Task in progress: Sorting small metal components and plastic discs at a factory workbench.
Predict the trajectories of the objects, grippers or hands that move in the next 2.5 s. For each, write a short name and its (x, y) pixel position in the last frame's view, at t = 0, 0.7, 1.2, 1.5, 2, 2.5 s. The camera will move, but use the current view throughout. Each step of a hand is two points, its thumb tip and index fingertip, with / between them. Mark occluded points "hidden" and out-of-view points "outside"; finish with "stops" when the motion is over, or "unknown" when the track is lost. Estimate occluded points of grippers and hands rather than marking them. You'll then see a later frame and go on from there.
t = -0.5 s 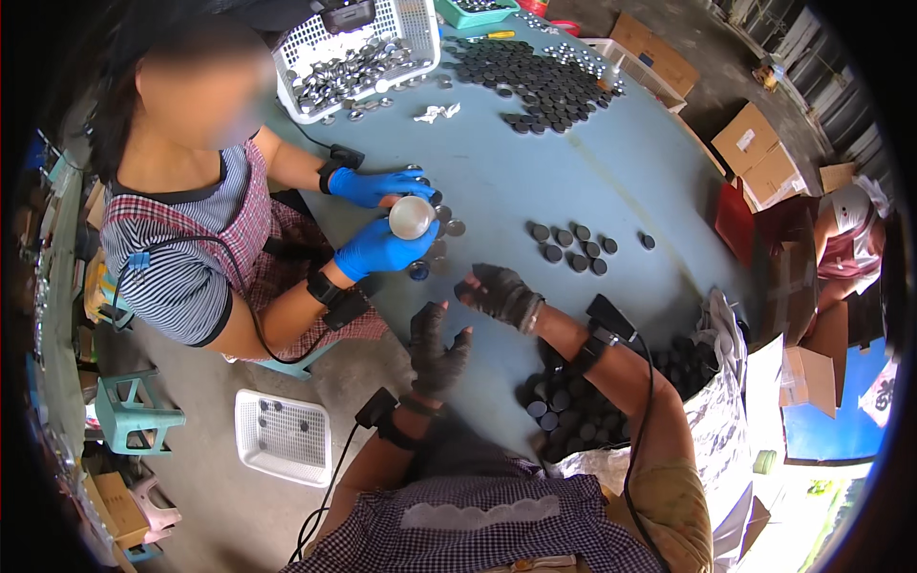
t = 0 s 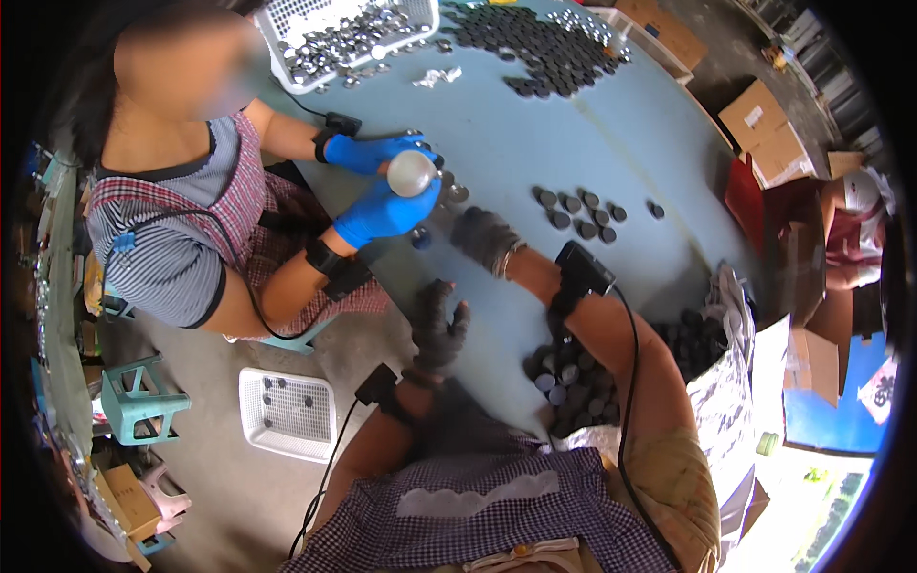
black round cap: hidden (540, 381) (494, 325) (479, 307) (457, 259) (437, 217)
left hand: (463, 303)/(453, 283) (536, 379)/(545, 361) (495, 338)/(482, 311) (481, 322)/(466, 297) (458, 314)/(452, 297) (481, 312)/(480, 296)
right hand: (465, 236)/(464, 234) (553, 287)/(550, 268) (520, 314)/(510, 302) (481, 311)/(480, 301) (419, 244)/(420, 233) (558, 212)/(556, 199)

